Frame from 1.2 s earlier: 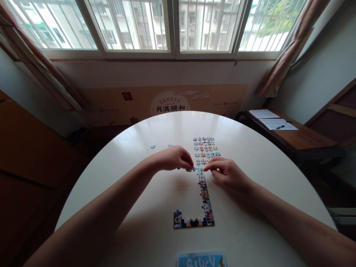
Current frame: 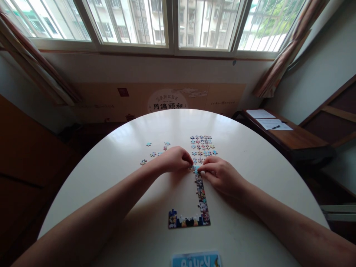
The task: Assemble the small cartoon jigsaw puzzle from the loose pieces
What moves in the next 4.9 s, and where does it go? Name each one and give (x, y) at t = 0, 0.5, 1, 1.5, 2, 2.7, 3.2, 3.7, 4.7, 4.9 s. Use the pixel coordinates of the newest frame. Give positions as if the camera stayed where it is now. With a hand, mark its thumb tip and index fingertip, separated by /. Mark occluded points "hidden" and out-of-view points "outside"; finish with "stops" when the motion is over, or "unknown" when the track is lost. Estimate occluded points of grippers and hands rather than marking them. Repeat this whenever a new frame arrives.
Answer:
left hand: (188, 167)/(193, 167) (189, 167)/(192, 167) (192, 167)/(190, 168) (194, 167)/(193, 167) (194, 167)/(193, 167) (160, 148)/(159, 149) (149, 146)/(150, 148) (156, 153)/(159, 152) (163, 154)/(162, 152) (162, 154)/(160, 153)
right hand: (204, 172)/(197, 173) (205, 171)/(197, 173) (204, 170)/(196, 171) (205, 170)/(198, 171) (206, 169)/(200, 170) (207, 169)/(197, 165) (208, 170)/(198, 169) (209, 171)/(199, 173) (208, 167)/(198, 169) (205, 169)/(196, 171)

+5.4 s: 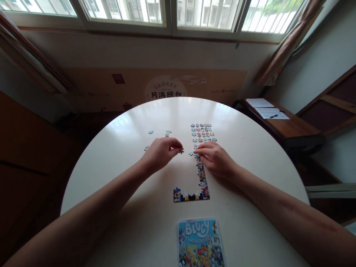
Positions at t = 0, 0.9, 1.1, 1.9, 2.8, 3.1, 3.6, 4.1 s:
light blue edge puzzle piece: (181, 151) (188, 153) stops
left hand: (179, 149)/(181, 150) (187, 152)/(188, 154) (187, 152)/(188, 154) (167, 135)/(166, 139) (148, 130)/(152, 128) (162, 134)/(165, 132) (162, 134)/(162, 135) (159, 134)/(161, 133)
right hand: (201, 155)/(193, 155) (198, 157)/(191, 157) (198, 158)/(191, 157) (211, 149)/(203, 150) (218, 149)/(212, 156) stops

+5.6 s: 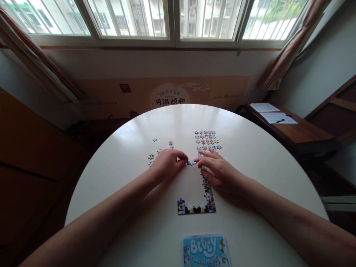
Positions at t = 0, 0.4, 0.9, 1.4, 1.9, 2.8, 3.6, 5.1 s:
light blue corner puzzle piece: (155, 139) (155, 139) (155, 139) (155, 139) (157, 143) (154, 146) (170, 155) (181, 163)
left hand: (183, 161)/(189, 162) (187, 160)/(190, 163) (180, 151)/(183, 153) (150, 140)/(153, 138) (153, 142)/(155, 142) (153, 148)/(153, 146) (170, 155)/(171, 153) (176, 159)/(184, 163)
right hand: (205, 171)/(200, 171) (202, 172)/(198, 172) (208, 165)/(200, 164) (210, 164)/(200, 158) (209, 168)/(200, 165) (207, 168)/(199, 169) (206, 170)/(198, 170) (209, 165)/(200, 162)

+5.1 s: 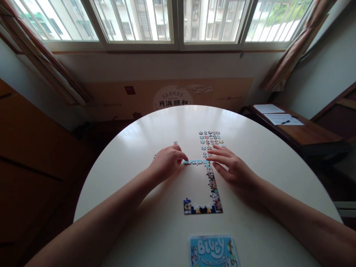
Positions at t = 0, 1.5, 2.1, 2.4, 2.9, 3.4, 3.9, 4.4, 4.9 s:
blue patterned puzzle piece: (177, 149) (177, 149) (176, 148) (175, 148) (177, 148) (184, 164) stops
left hand: (181, 158)/(188, 162) (158, 140)/(164, 141) (176, 150)/(177, 148) (175, 151)/(176, 150) (178, 150)/(179, 148) (183, 167)/(183, 165) (183, 169)/(181, 166) (185, 168)/(180, 167) (182, 164)/(180, 164)
right hand: (215, 164)/(206, 161) (219, 165)/(208, 164) (219, 165)/(209, 167) (220, 164)/(212, 167) (220, 161)/(214, 165) (220, 162)/(213, 166) (219, 163)/(212, 167) (216, 166)/(209, 169) (215, 166)/(208, 171)

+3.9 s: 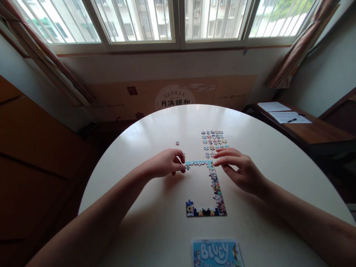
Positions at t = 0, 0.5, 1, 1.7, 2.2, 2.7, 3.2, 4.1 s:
left hand: (185, 170)/(183, 166) (187, 169)/(182, 168) (183, 164)/(181, 165) (186, 168)/(186, 167) (185, 168)/(187, 169) (185, 167)/(186, 170) (187, 161)/(185, 162) (191, 164)/(184, 165)
right hand: (222, 164)/(215, 168) (219, 167)/(212, 171) (218, 167)/(210, 172) (213, 175)/(201, 168) (210, 183)/(197, 170) (210, 183)/(197, 171) (210, 183)/(198, 172) (218, 171)/(205, 164)

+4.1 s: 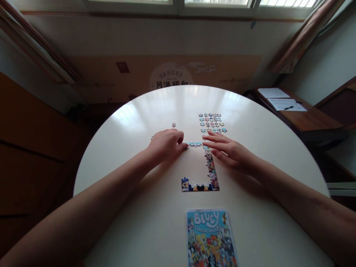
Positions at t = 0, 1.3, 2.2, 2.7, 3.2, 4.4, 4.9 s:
pale multicolored puzzle piece: hidden hidden (161, 132) (161, 132) (161, 131) (201, 149) (202, 150)
left hand: (186, 145)/(179, 145) (181, 145)/(181, 144) (148, 114)/(142, 122) (150, 125)/(152, 128) (160, 133)/(162, 133) (200, 150)/(197, 148) (200, 151)/(198, 150)
right hand: (213, 151)/(201, 144) (213, 153)/(204, 149) (221, 139)/(217, 150) (224, 137)/(217, 150) (220, 140)/(216, 150) (208, 155)/(203, 149) (207, 156)/(206, 154)

